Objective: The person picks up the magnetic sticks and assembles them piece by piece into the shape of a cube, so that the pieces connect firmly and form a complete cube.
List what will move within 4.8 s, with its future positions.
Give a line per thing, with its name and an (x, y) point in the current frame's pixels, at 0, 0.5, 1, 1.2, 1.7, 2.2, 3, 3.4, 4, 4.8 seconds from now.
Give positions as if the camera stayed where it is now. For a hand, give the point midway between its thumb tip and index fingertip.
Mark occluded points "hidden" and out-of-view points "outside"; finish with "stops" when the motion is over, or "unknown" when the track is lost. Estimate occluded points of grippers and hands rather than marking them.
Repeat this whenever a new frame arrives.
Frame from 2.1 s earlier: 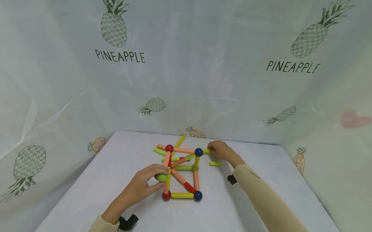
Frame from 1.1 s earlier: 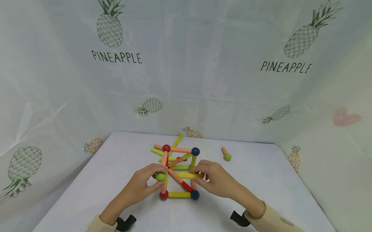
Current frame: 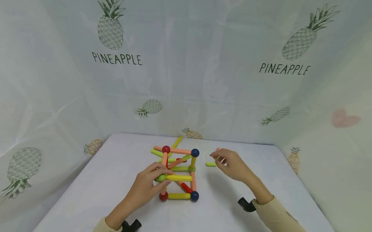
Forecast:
magnetic stick cube frame: (178, 174) (179, 174) (179, 174) (178, 174) (178, 174) (178, 174) (179, 174) (178, 173) (172, 174) (157, 171)
long yellow magnetic stick: (179, 178) (179, 178) (179, 177) (179, 178) (179, 177) (180, 177) (179, 177) (178, 176) (174, 177) (159, 172)
green magnetic ball: (221, 157) (216, 157) (214, 158) (214, 156) (202, 174) (198, 177) (196, 177) (196, 176) (191, 175) (175, 167)
left hand: (171, 181) (171, 181) (171, 181) (171, 181) (172, 181) (172, 181) (187, 181) (187, 180) (181, 180) (164, 173)
right hand: (213, 163) (218, 159) (214, 161) (214, 159) (203, 177) (197, 181) (196, 180) (198, 185) (188, 193) (179, 175)

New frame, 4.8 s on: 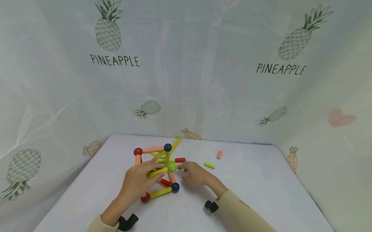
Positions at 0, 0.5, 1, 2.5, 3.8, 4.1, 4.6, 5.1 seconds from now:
long green magnetic stick: (166, 160) (166, 159) (191, 162) (190, 159) (176, 177) stops
short red magnetic stick: (180, 160) (177, 159) hidden hidden (204, 166) stops
right hand: (178, 175) (175, 163) (199, 165) (194, 165) (175, 184) (174, 186) (175, 186) (178, 185)

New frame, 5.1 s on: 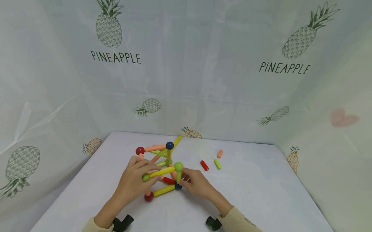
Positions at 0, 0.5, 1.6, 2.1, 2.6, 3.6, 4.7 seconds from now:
long yellow magnetic stick: (162, 172) (169, 171) stops
short red magnetic stick: (204, 165) (204, 165) (201, 168) (182, 181) (170, 179) (166, 179) (165, 181)
right hand: (178, 184) (187, 180) (204, 172) (183, 185) (171, 183) (167, 183) (206, 169)

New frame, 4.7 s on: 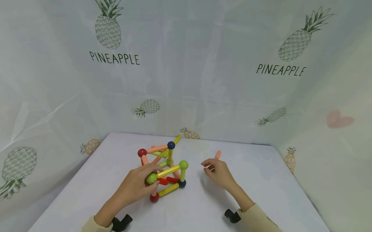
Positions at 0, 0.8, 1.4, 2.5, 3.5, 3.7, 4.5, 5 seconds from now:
long yellow magnetic stick: (167, 151) (167, 151) (174, 148) (188, 158) (193, 182) (184, 186) (182, 183) (187, 188)
long yellow magnetic stick: (177, 140) (177, 140) (180, 140) (197, 146) (197, 149) stops
right hand: (204, 169) (174, 158) (174, 156) (187, 163) (193, 187) (184, 191) (182, 190) (187, 192)

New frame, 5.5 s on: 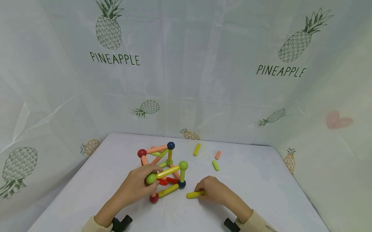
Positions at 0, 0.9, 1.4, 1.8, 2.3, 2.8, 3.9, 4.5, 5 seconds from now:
magnetic stick cube frame: (163, 171) (162, 171) (162, 170) (162, 170) (162, 170) (163, 170) (179, 168) stops
long yellow magnetic stick: (168, 172) (168, 172) (168, 172) (168, 172) (168, 172) (168, 172) (168, 167) (161, 163) (161, 163)
green magnetic ball: (184, 166) (184, 166) (184, 166) (184, 166) (184, 166) (184, 166) (179, 177) (175, 177) (171, 177)
long green magnetic stick: (183, 175) (183, 175) (183, 175) (183, 175) (183, 175) (183, 175) (179, 189) (170, 188) (170, 188)
short red magnetic stick: (163, 182) (163, 182) (163, 182) (163, 182) (163, 182) (163, 182) (163, 168) (162, 168) hidden
long yellow magnetic stick: (196, 194) (177, 185) (175, 183) (175, 182) (174, 181) (174, 182) (171, 181) (168, 180) hidden
left hand: (160, 180) (159, 180) (160, 181) (160, 181) (159, 180) (160, 181) (161, 163) (165, 171) (171, 181)
right hand: (197, 197) (175, 189) (177, 188) (175, 186) (181, 185) (183, 185) (180, 200) (176, 199) (175, 199)

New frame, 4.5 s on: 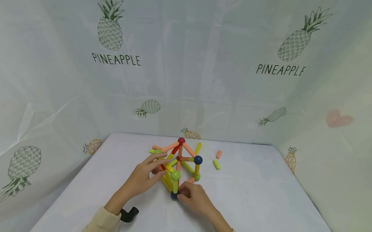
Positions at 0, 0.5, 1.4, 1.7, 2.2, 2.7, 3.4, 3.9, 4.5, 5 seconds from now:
green magnetic ball: (176, 175) (172, 175) (169, 175) stops
long yellow magnetic stick: (198, 148) (198, 148) (198, 148) (198, 148) (197, 151) (203, 156) (195, 161) (182, 169) stops
left hand: (166, 169) (172, 180) (169, 180) stops
right hand: (177, 197) (176, 198) (203, 173) (202, 155) (199, 155) (204, 159) (195, 166) (181, 174) (183, 172) (185, 169)

